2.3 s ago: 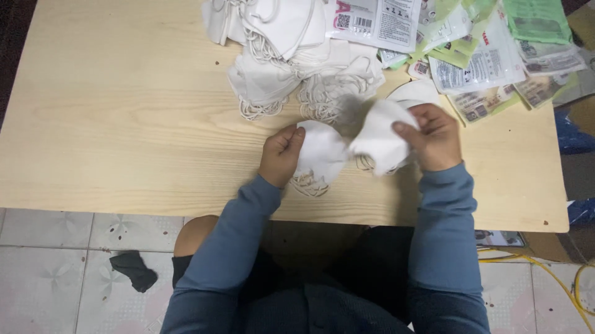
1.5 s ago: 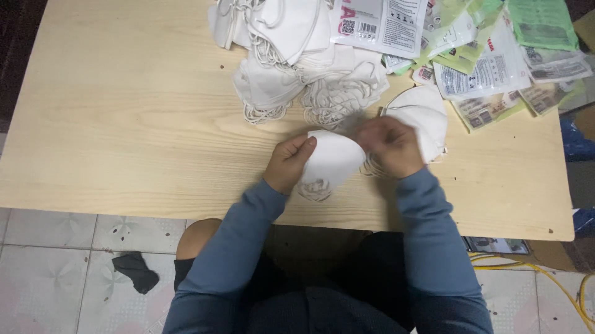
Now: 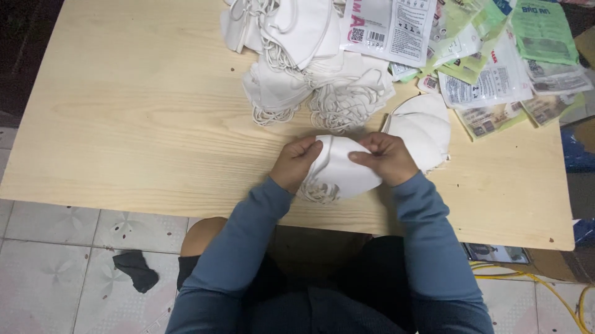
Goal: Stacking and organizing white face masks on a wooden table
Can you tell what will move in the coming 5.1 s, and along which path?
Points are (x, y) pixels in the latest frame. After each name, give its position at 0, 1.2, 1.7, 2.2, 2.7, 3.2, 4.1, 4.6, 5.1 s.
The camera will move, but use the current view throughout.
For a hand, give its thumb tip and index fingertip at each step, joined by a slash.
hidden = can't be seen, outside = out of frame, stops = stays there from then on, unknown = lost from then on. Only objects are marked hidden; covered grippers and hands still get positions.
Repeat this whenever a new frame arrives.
white face mask: (346, 167) (340, 159) (337, 166) (336, 166) (333, 166) (334, 168) hidden hidden hidden
white face mask: (420, 139) (420, 139) (420, 139) (420, 139) (402, 146) (402, 145) (345, 173) (338, 167) (340, 170)
left hand: (321, 141)/(328, 139) (314, 139)/(320, 138) (320, 145)/(321, 144) (310, 150)/(314, 153) (311, 146)/(318, 146) (317, 148)/(323, 146) (323, 149)/(330, 151) (319, 142)/(325, 143) (318, 153)/(329, 144)
right hand: (351, 156)/(356, 148) (391, 155)/(398, 131) (357, 151)/(379, 120) (407, 141)/(422, 124) (407, 139)/(417, 125) (413, 142)/(424, 135) (345, 156)/(347, 149) (405, 145)/(425, 124) (424, 133)/(430, 127)

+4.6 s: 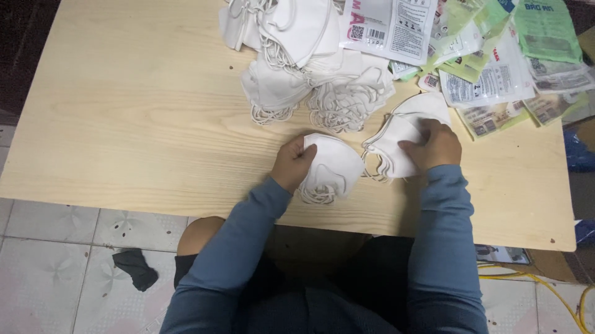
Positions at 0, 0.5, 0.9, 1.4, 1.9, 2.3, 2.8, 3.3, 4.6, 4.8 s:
white face mask: (398, 144) (405, 144) (412, 140) (343, 172) (336, 167) (334, 162) hidden hidden hidden hidden
white face mask: hidden hidden hidden (421, 145) (421, 145) (403, 140) (345, 176) (346, 170) hidden hidden
white face mask: hidden hidden hidden hidden hidden hidden (407, 143) (407, 143) (397, 177) (378, 173)
left hand: (316, 141)/(322, 142) (315, 152)/(326, 143) (313, 151)/(323, 140) (323, 144)/(325, 141) (313, 143)/(316, 140) (306, 137)/(315, 133) (328, 151)/(337, 146) (315, 145)/(322, 141) (329, 140)/(335, 136) (329, 150)/(333, 145)
right hand: (403, 143)/(424, 123) (422, 131)/(429, 125) (440, 124)/(442, 122) (345, 147)/(345, 139) (408, 143)/(437, 120) (421, 122)/(429, 119) (349, 155)/(353, 148) (411, 126)/(423, 119) (366, 156)/(369, 142) (360, 152)/(363, 141)

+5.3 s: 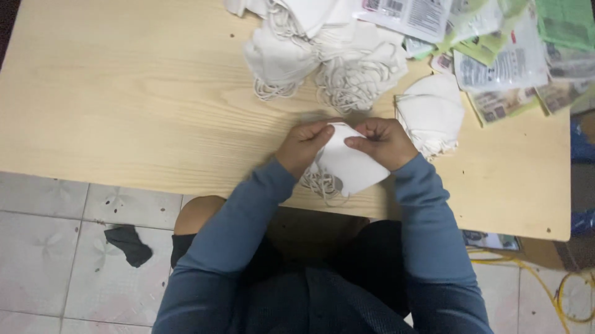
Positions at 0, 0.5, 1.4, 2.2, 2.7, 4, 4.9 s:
white face mask: (353, 160) (347, 153) (331, 149) (329, 151) (331, 149) hidden hidden
white face mask: (431, 119) (431, 119) (431, 119) (420, 121) (423, 121) (347, 143) (344, 151)
left hand: (332, 126)/(340, 121) (324, 126)/(330, 125) (318, 127)/(321, 123) (323, 126)/(325, 121) (325, 126)/(327, 119) (328, 119)/(333, 116) (321, 135)/(326, 105)
right hand: (347, 142)/(353, 139) (406, 112)/(423, 92) (430, 107)/(439, 99) (426, 107)/(431, 97) (432, 106)/(439, 101) (379, 107)/(378, 108) (418, 117)/(440, 96)

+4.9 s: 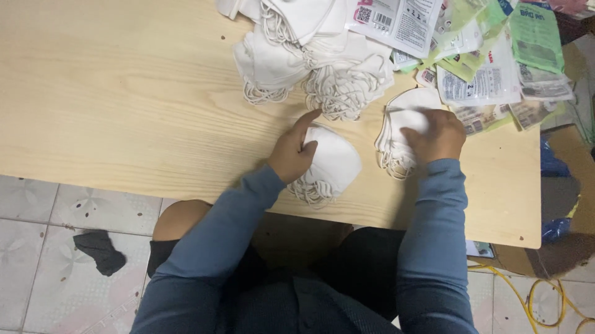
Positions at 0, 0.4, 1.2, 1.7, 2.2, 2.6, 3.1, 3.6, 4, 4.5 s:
white face mask: (405, 135) (382, 146) (327, 159) (331, 151) hidden hidden hidden hidden hidden hidden
white face mask: hidden hidden (401, 130) (411, 137) (352, 162) (342, 163) (336, 161) (330, 162) (330, 162) hidden
white face mask: hidden hidden hidden hidden hidden hidden (399, 135) (399, 135) (403, 135) (338, 163)
left hand: (311, 144)/(316, 114) (321, 137)/(327, 138) (313, 134)/(316, 127) (312, 124)/(318, 127) (312, 128)/(316, 147) (313, 130)/(322, 146) (321, 130)/(318, 148) (314, 134)/(313, 150) (316, 139)/(319, 146) (320, 131)/(318, 152)
right hand: (404, 129)/(424, 110) (389, 130)/(402, 117) (401, 133)/(424, 113) (429, 123)/(436, 121) (368, 137)/(374, 133) (352, 138)/(359, 135) (408, 126)/(421, 114) (399, 135)/(423, 117) (432, 116)/(435, 117) (348, 138)/(350, 136)

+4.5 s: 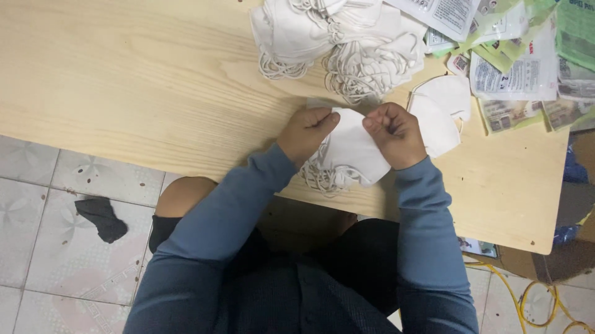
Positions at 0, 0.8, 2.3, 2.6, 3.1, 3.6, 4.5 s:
white face mask: (435, 123) (435, 123) (374, 155) (389, 157) hidden hidden hidden
white face mask: hidden hidden (421, 122) (424, 126) (359, 143) (359, 150) hidden
white face mask: hidden hidden hidden hidden (447, 136) (447, 136) (349, 132)
left hand: (343, 110)/(338, 133) (328, 125)/(337, 94) (344, 128)/(347, 120) (345, 122)/(353, 110) (335, 109)/(344, 113) (339, 115)/(339, 133) (323, 96)/(335, 85)
right hand: (369, 120)/(371, 118) (424, 120)/(448, 103) (428, 124)/(446, 109) (444, 114)/(442, 110) (387, 118)/(388, 110) (368, 121)/(371, 112) (428, 113)/(452, 100)

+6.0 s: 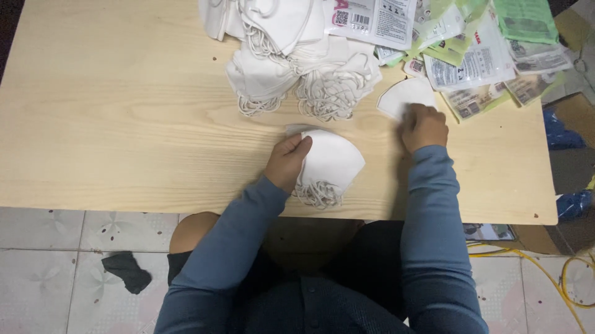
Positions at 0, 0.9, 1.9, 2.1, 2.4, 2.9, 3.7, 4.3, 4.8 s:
stack of white face masks: (325, 172) (325, 172) (325, 172) (325, 172) (325, 172) (325, 172) (321, 170) (354, 148) (377, 101)
white face mask: (404, 98) (390, 120) (319, 142) (324, 145) (335, 163) (332, 158) hidden hidden hidden
white face mask: hidden hidden (393, 118) (393, 118) (388, 120) (396, 112) (258, 129) (237, 116) (272, 133)
left hand: (309, 137)/(319, 138) (307, 139)/(315, 140) (290, 120)/(300, 119) (287, 121)/(296, 117) (309, 138)/(317, 139) (309, 146)/(308, 125) (255, 111)/(261, 102) (235, 107)/(240, 95) (269, 116)/(273, 102)
right hand: (407, 117)/(413, 109) (394, 125)/(405, 100) (355, 117)/(358, 114) (404, 103)/(406, 97) (392, 116)/(403, 90) (416, 100)/(427, 99) (330, 141)/(342, 127) (355, 153)/(366, 117) (382, 111)/(410, 72)

